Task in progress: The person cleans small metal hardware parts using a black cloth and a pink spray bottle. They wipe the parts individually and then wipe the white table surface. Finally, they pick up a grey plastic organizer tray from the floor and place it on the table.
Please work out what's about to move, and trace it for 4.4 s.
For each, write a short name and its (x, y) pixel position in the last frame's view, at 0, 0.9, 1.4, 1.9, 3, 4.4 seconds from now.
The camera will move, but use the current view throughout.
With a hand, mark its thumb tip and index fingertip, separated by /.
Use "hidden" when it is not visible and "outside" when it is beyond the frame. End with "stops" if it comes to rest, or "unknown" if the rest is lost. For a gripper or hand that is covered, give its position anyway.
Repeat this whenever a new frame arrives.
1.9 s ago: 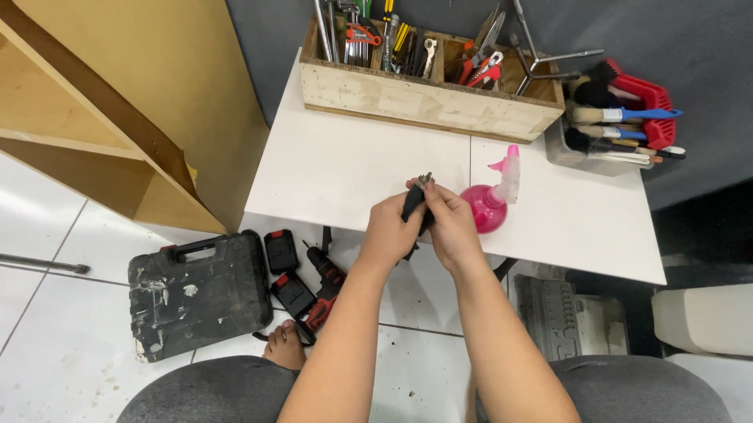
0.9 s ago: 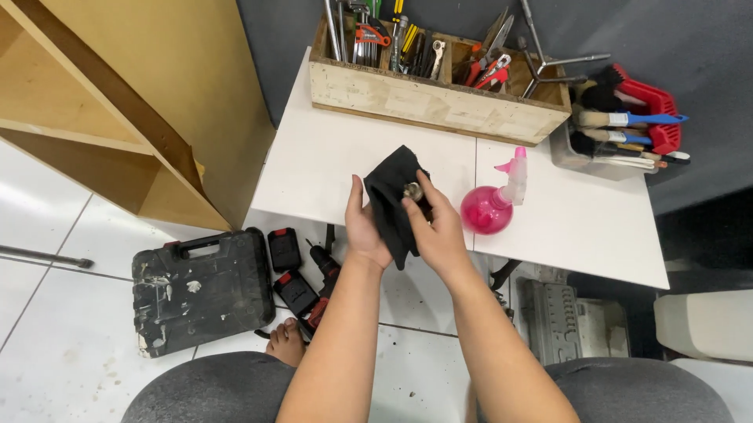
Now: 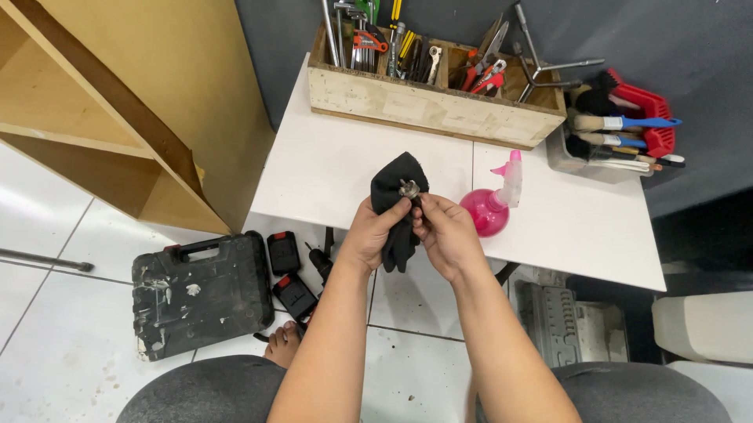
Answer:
small metal hole saw bit: (409, 190) (424, 179) (419, 183) (402, 186) (394, 190) (422, 187)
black cloth: (397, 206) (418, 219) (412, 220) (399, 222) (398, 208) (393, 201)
left hand: (418, 194)/(411, 199) (424, 188)/(433, 191) (430, 196)/(424, 194) (424, 199)/(415, 200) (384, 181)/(409, 186) (411, 200)/(406, 207)
right hand: (421, 197)/(412, 198) (429, 194)/(433, 188) (427, 191)/(425, 188) (414, 199)/(413, 187) (401, 204)/(405, 195) (410, 190)/(406, 199)

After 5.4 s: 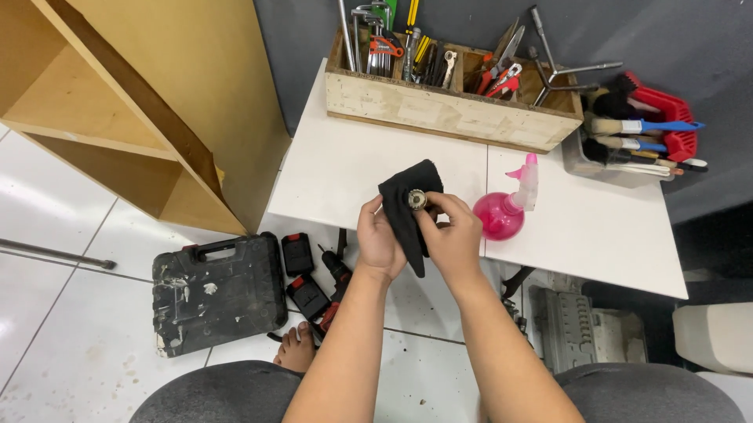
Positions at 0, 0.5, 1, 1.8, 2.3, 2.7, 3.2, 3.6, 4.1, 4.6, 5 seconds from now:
small metal hole saw bit: (416, 200) (429, 190) (470, 162) (539, 96) hidden hidden hidden hidden hidden hidden hidden
black cloth: (406, 209) (410, 214) (419, 197) (447, 180) (447, 180) (433, 177) (417, 211) (383, 209) (391, 209) (350, 186) (368, 186)
pink spray bottle: (501, 211) (501, 211) (501, 211) (501, 211) (501, 211) (501, 211) (501, 211) (501, 211) (500, 215) (482, 277) (525, 252)
left hand: (381, 188)/(409, 184) (398, 189)/(420, 186) (402, 169)/(425, 163) (427, 155)/(442, 151) (439, 157)/(440, 152) (428, 161)/(429, 149) (419, 187)/(417, 178) (361, 197)/(368, 168) (368, 196)/(374, 171) (323, 186)/(317, 162) (345, 179)/(345, 161)
right hand: (416, 207)/(421, 197) (420, 201)/(427, 194) (450, 161)/(457, 152) (520, 101)/(535, 89) (526, 100)/(544, 90) (501, 123)/(498, 100) (421, 219)/(448, 189) (494, 245)/(529, 212) (487, 207)/(492, 177) (449, 248)/(453, 252) (503, 226)/(502, 212)

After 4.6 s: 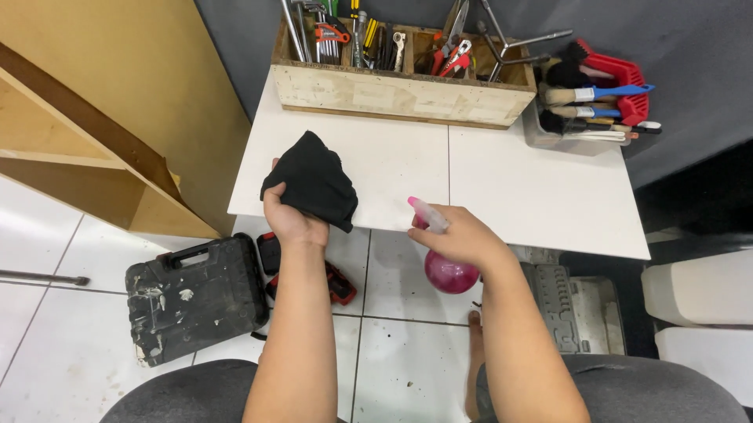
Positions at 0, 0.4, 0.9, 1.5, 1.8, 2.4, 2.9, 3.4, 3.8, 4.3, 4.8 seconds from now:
black cloth: (313, 180) (331, 178) (417, 201) (432, 193) (388, 159) (320, 163) (389, 192) (341, 146) (439, 183) (437, 160) (475, 161)
pink spray bottle: (447, 258) (489, 230) (511, 195) (526, 197) stops
left hand: (284, 183)/(278, 158) (305, 173)/(305, 156) (403, 180)/(410, 175) (395, 173)/(382, 163) (282, 189)/(250, 184) (240, 189)/(235, 188) (219, 196)/(227, 189) (222, 192)/(227, 185) (256, 181)/(250, 179) (296, 178)/(281, 176) (279, 178)/(265, 177)
right hand: (413, 233)/(419, 236) (466, 206)/(466, 193) (501, 168)/(530, 156) (407, 216)/(412, 192) (362, 183)/(366, 158) (297, 186)/(296, 163) (361, 202)/(368, 177) (317, 167)/(316, 145) (407, 190)/(418, 168) (411, 165)/(416, 146) (451, 165)/(457, 147)

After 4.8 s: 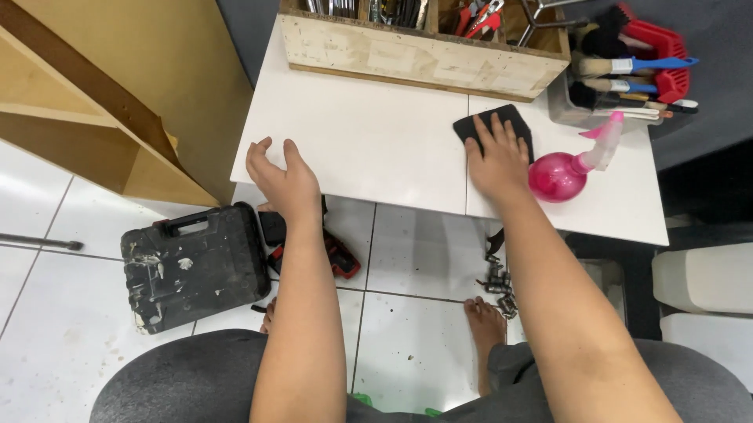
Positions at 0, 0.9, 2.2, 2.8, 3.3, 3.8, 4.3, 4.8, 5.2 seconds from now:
black cloth: (495, 134) (511, 174) stops
bunch of metal sockets: (499, 286) (499, 286) (499, 286) (499, 286) (499, 286) (502, 299) (482, 296) (445, 297) (413, 291)
left hand: (286, 144)/(271, 143) (389, 229)/(397, 246) (431, 298)/(425, 292) (439, 290)/(435, 278) (481, 307)/(488, 277) (488, 307)/(502, 289) (481, 303)/(482, 294) (442, 310)/(443, 295) (410, 306)/(411, 288)
right hand: (470, 138)/(476, 119) (456, 234)/(449, 245) (430, 302)/(436, 292) (457, 291)/(465, 282) (496, 315)/(509, 302) (491, 317)/(505, 297) (480, 316)/(485, 297) (452, 310)/(449, 297) (426, 299)/(417, 287)

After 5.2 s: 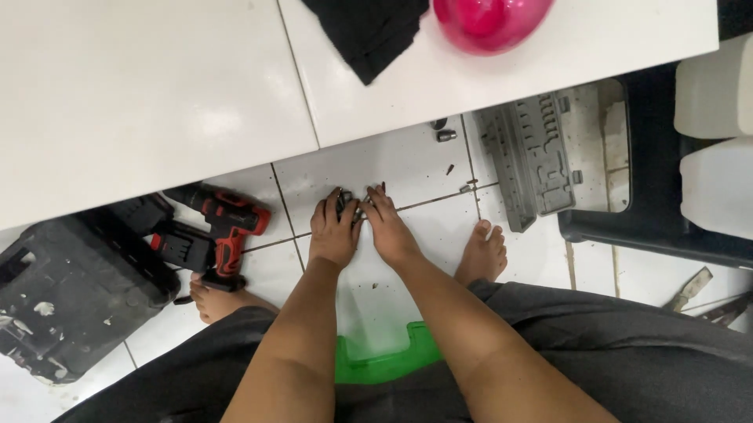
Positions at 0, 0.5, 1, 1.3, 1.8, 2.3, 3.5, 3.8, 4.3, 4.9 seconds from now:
bunch of metal sockets: (355, 206) (366, 207) (344, 214) (344, 214) (344, 214) (344, 214) (340, 213) (350, 205) (331, 226) (331, 226)
left hand: (361, 220)/(355, 199) (368, 220)/(356, 187) (441, 174)/(469, 145) (442, 178)/(465, 141) (432, 188)/(449, 158) (393, 202)/(407, 177) (348, 223)/(336, 197) (355, 214)/(345, 189) (424, 180)/(416, 169) (477, 164)/(464, 161)
right hand: (370, 214)/(357, 202) (384, 208)/(386, 186) (429, 200)/(463, 164) (447, 188)/(477, 143) (446, 183)/(461, 153) (411, 195)/(409, 174) (349, 216)/(339, 199) (360, 208)/(351, 189) (484, 186)/(485, 190) (520, 216)/(502, 216)

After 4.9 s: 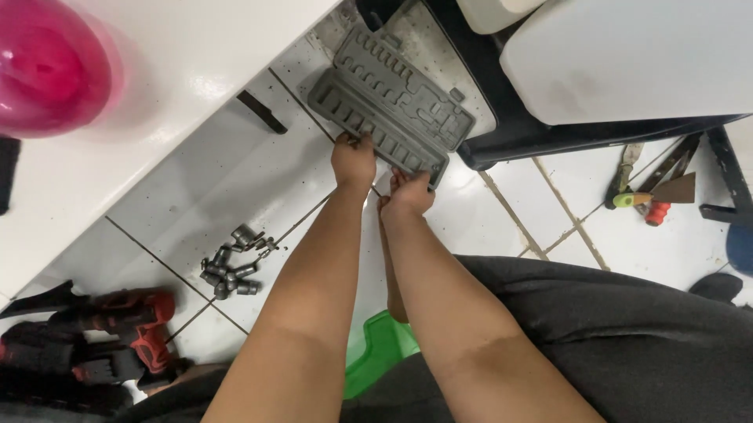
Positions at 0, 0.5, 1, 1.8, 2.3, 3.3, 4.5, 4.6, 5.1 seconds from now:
grey plastic organizer tray: (391, 106) (369, 139) (306, 191) (215, 279) (159, 305) outside outside outside outside
left hand: (366, 136)/(357, 137) (357, 173)/(342, 166) (306, 233)/(293, 225) (151, 343)/(182, 323) (125, 343)/(145, 327) outside outside outside outside
right hand: (423, 172)/(412, 177) (421, 200)/(411, 201) (397, 210)/(403, 205) (313, 224)/(328, 209) (228, 223)/(251, 213) (123, 395)/(171, 317) outside outside outside

